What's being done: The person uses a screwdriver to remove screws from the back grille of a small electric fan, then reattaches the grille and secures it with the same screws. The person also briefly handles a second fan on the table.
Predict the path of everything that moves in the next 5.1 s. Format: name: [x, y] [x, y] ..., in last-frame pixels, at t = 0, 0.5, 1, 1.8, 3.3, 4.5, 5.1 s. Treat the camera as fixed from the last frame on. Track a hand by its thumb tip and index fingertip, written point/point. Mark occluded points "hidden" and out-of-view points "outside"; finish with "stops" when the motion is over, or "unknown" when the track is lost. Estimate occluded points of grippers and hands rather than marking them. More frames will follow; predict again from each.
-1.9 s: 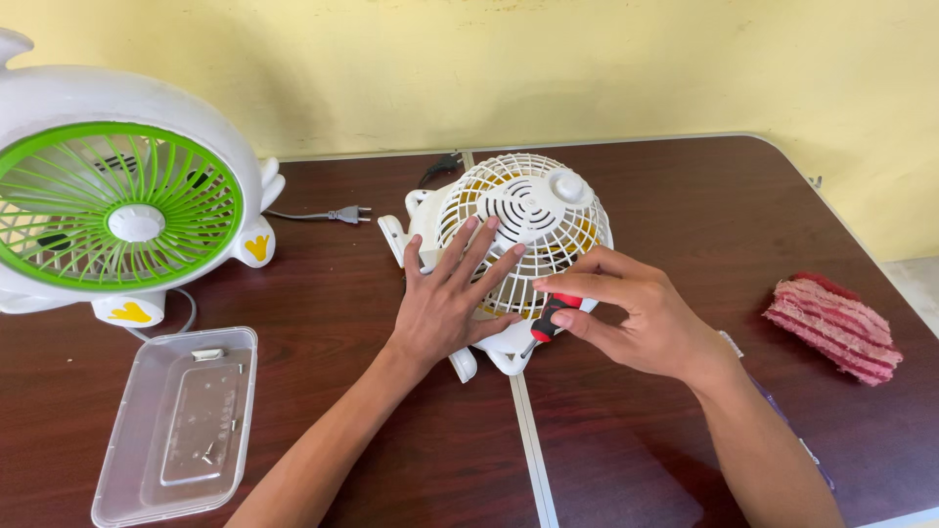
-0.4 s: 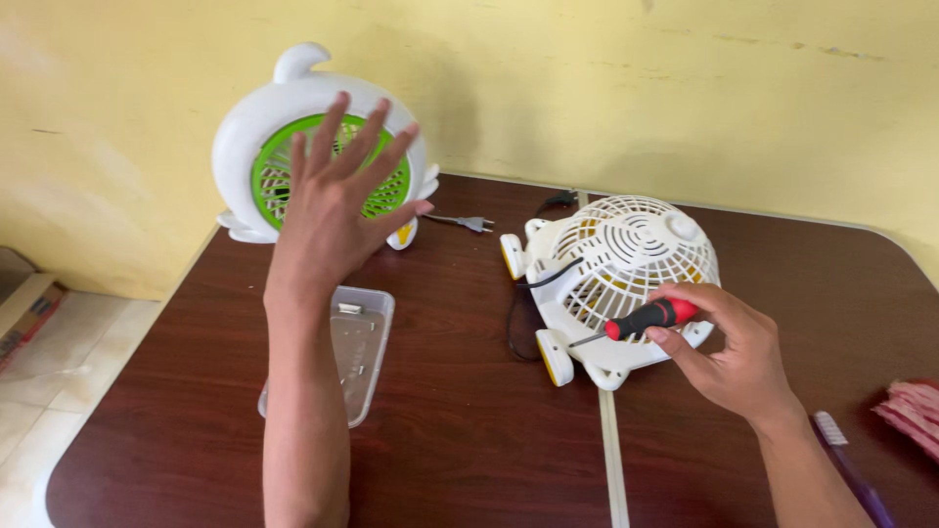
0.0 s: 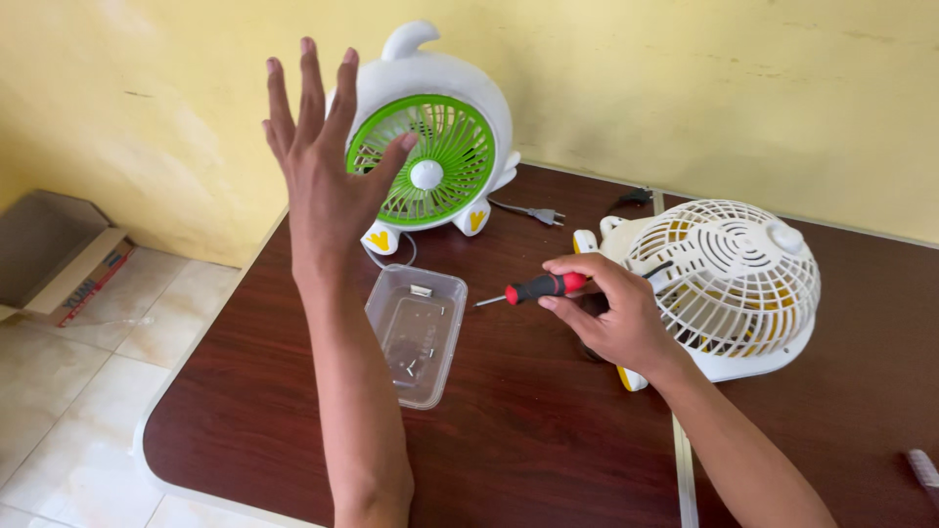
red and black screwdriver: [534, 289] [480, 286] [502, 285] [860, 321] outside outside outside
left hand: [414, 145]/[356, 56] [458, 155]/[418, 75] [473, 162]/[438, 83] [628, 279]/[648, 221] [648, 310]/[667, 239] [749, 319]/[736, 238] [723, 317]/[730, 250]
right hand: [547, 302]/[554, 269] [483, 299]/[489, 269] [505, 297]/[513, 266] [878, 325]/outside outside outside outside

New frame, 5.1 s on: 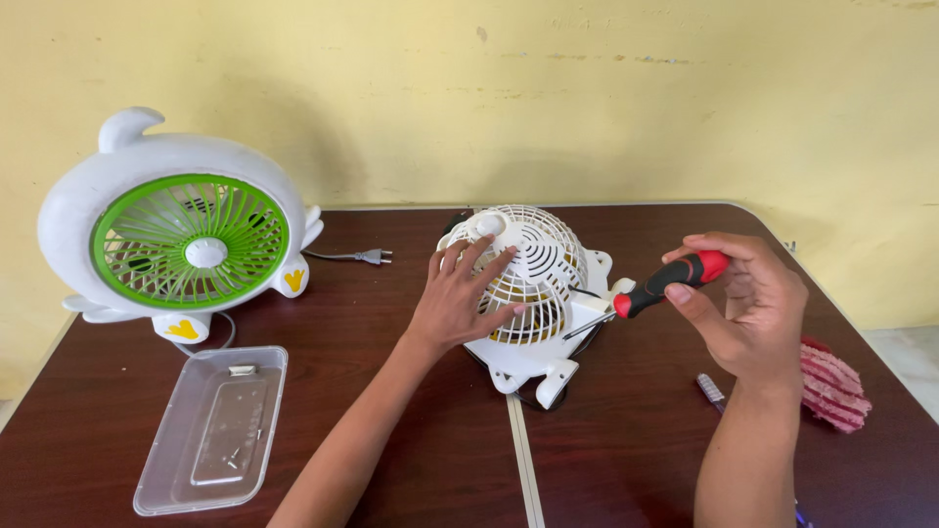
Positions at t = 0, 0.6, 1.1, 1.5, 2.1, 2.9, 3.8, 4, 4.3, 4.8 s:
red and black screwdriver: [654, 289] [593, 295] [607, 306] [572, 314] [565, 310] [557, 320] [553, 323] [556, 320] [554, 322] [542, 327]
right hand: [669, 284]/[692, 247] [603, 297]/[615, 255] [621, 303]/[634, 264] [586, 312]/[590, 279] [575, 309]/[576, 283] [565, 321]/[564, 294] [561, 326]/[560, 297] [566, 325]/[563, 296] [561, 329]/[559, 300] [548, 332]/[546, 303]

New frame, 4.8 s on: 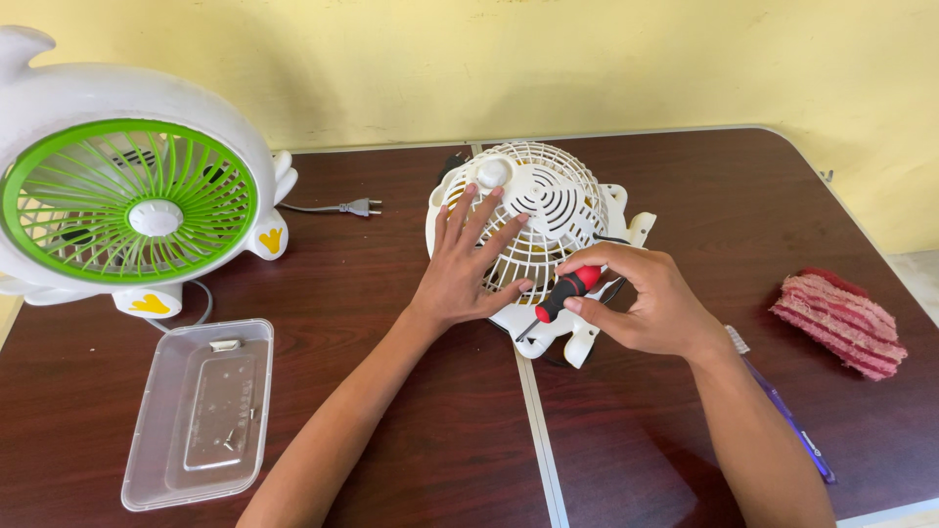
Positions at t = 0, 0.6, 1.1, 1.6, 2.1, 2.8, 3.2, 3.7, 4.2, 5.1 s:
red and black screwdriver: [560, 298] [556, 306] [579, 288] [572, 289] [553, 308] [558, 300] [563, 300] [563, 301] [574, 292] [571, 289]
left hand: [529, 284]/[524, 218] [530, 285]/[526, 217] [530, 284]/[524, 218] [530, 284]/[524, 218] [529, 283]/[525, 217] [531, 283]/[526, 218] [531, 285]/[527, 218] [532, 293]/[532, 218] [526, 306]/[535, 217] [506, 325]/[531, 217]
right hand: [567, 303]/[565, 270] [564, 313]/[560, 281] [590, 289]/[587, 257] [580, 293]/[579, 259] [555, 320]/[549, 282] [562, 312]/[562, 274] [569, 312]/[569, 273] [569, 313]/[566, 273] [583, 298]/[583, 262] [580, 295]/[580, 260]

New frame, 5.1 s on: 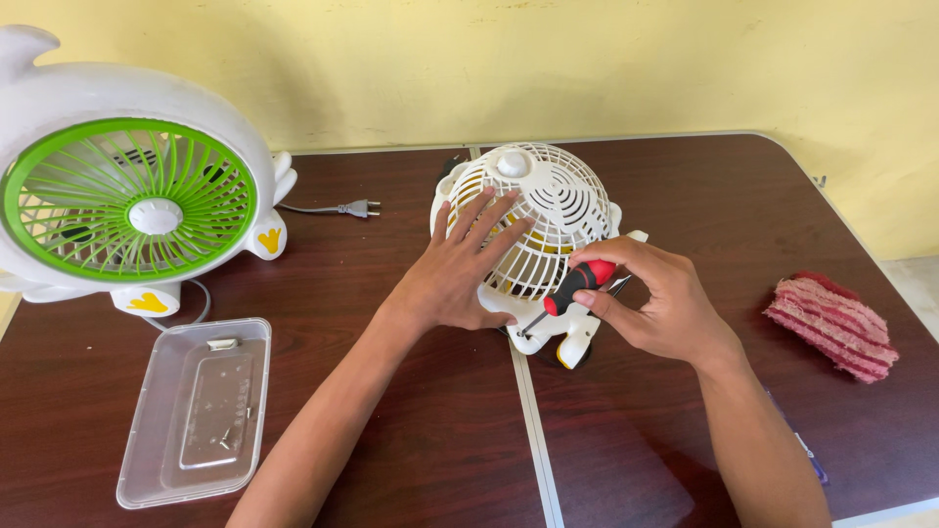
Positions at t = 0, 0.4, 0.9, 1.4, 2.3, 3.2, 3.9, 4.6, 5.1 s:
red and black screwdriver: [571, 289] [570, 287] [568, 284] [563, 285] [568, 289] [572, 286] [574, 280] [580, 275] [587, 267]
left hand: [506, 325]/[531, 218] [516, 331]/[527, 218] [526, 341]/[522, 220] [517, 340]/[523, 220] [510, 343]/[527, 220] stops
right hand: [579, 294]/[580, 260] [578, 292]/[579, 256] [575, 292]/[576, 255] [569, 295]/[570, 258] [576, 295]/[578, 260] [580, 291]/[582, 255] [579, 278]/[581, 242] [600, 265]/[590, 239] [608, 258]/[600, 233]

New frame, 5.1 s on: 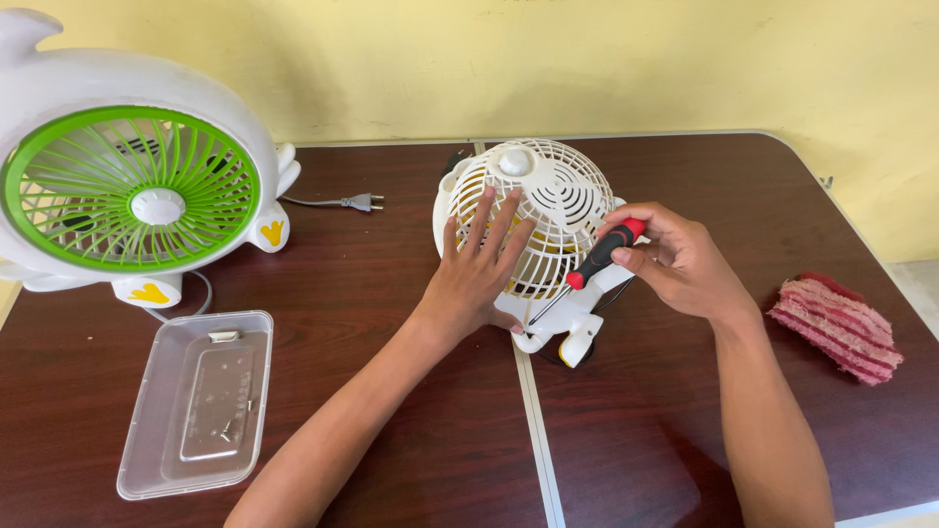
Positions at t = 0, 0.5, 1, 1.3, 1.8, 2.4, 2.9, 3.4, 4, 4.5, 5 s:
red and black screwdriver: [594, 261] [585, 269] [586, 267] [580, 279] [563, 288] [547, 301] [544, 302] [542, 295] [541, 296] [547, 290] [536, 301]
left hand: [512, 338]/[528, 221] [513, 339]/[528, 221] [512, 339]/[529, 221] [512, 338]/[529, 221] [505, 318]/[527, 219] stops
right hand: [616, 252]/[609, 227] [603, 258]/[595, 234] [605, 257]/[598, 231] [597, 279]/[588, 247] [587, 276]/[569, 233] [548, 304]/[533, 267] [539, 300]/[534, 266] [555, 294]/[542, 265] [559, 293]/[539, 264] [574, 275]/[546, 253] [556, 301]/[535, 274]

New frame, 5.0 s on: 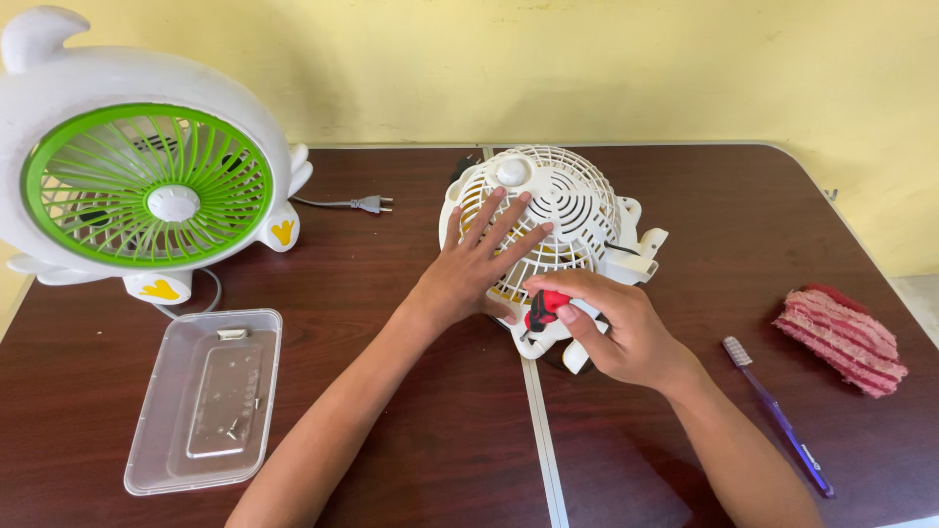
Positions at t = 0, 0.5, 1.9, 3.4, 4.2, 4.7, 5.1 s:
red and black screwdriver: [541, 311] [544, 313] [551, 309] [553, 315] [548, 309] [550, 312] [563, 295]
right hand: [561, 310]/[540, 284] [546, 314]/[529, 285] [548, 318]/[534, 275] [587, 320]/[559, 289] [572, 313]/[551, 292] [574, 315]/[547, 282] [584, 287]/[574, 259]

